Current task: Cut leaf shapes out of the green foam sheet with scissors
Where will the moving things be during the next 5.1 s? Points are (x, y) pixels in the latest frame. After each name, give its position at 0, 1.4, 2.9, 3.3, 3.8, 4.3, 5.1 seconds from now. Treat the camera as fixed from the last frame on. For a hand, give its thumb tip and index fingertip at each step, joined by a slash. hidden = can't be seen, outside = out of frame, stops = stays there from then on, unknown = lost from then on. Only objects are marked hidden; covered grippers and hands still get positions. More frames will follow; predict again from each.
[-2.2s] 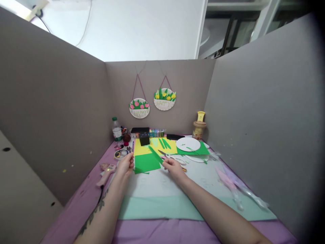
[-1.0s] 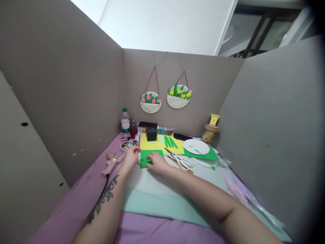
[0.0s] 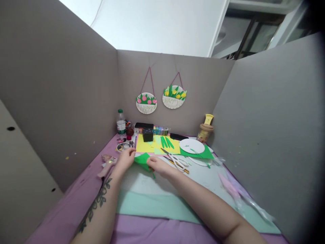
green rectangular sheet: (144, 161) (163, 154) (153, 161) stops
left hand: (135, 152)/(137, 151) (143, 152)/(145, 153) (155, 172)/(155, 173) (148, 170)/(149, 173) (143, 169)/(143, 172) (139, 169)/(139, 172) (137, 169)/(139, 166)
right hand: (148, 163)/(149, 168) (177, 156)/(176, 157) (160, 170)/(160, 171) (156, 169)/(155, 171) (160, 168)/(159, 169) (160, 166)/(160, 166) (161, 165)/(163, 163)

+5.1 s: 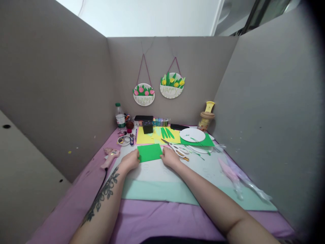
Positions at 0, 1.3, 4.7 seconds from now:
left hand: (137, 160)/(140, 157) (133, 161)/(134, 165) unknown
right hand: (162, 155)/(163, 153) (167, 158)/(166, 162) (161, 157)/(160, 156)

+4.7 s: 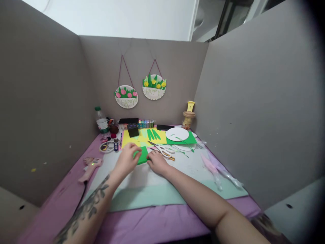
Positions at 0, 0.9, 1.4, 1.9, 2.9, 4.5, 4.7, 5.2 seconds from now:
green rectangular sheet: (142, 155) (136, 158) stops
right hand: (148, 161)/(147, 160) (148, 166)/(150, 166) (145, 166)/(144, 167) (145, 162)/(144, 163) (148, 157)/(149, 157) unknown

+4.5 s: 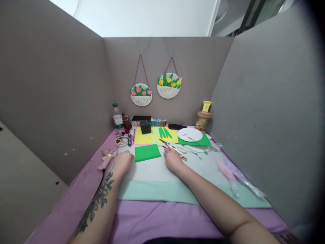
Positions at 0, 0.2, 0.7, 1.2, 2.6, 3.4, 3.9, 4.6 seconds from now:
orange craft knife: (181, 157) (181, 157) (181, 157) (181, 157) (181, 157) (181, 157) (181, 157) (174, 153)
left hand: (129, 160)/(132, 160) (130, 155)/(136, 153) (139, 158)/(142, 161) (138, 158)/(141, 159) (146, 161)/(149, 160) (134, 161)/(134, 164) (134, 156)/(137, 157) (136, 156)/(139, 157)

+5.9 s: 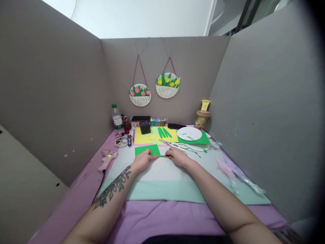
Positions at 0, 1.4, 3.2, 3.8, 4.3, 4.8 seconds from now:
orange craft knife: (168, 157) (164, 159) (159, 160) (155, 161) (150, 162) (146, 164)
left hand: (152, 159)/(157, 158) (153, 158)/(150, 161) unknown
right hand: (170, 156)/(165, 156) (167, 159)/(162, 159) (161, 159)/(159, 159) (158, 161)/(155, 160) (155, 162)/(154, 163) (151, 164)/(150, 164)

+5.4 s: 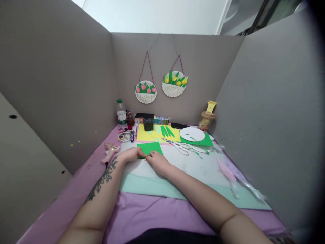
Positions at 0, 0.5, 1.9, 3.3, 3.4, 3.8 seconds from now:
orange craft knife: (145, 159) (143, 162) (181, 151) stops
long green strip: hidden hidden (166, 146) (161, 145) (159, 143) (162, 136)
left hand: (141, 157)/(147, 159) (140, 157)/(146, 159) (156, 153)/(155, 156) (149, 148)/(147, 151) (147, 145)/(145, 148) (133, 145)/(133, 147)
right hand: (148, 161)/(147, 159) (146, 164)/(145, 164) (157, 150)/(160, 154) (173, 140)/(175, 144) (171, 141)/(174, 145) (175, 138)/(176, 143)

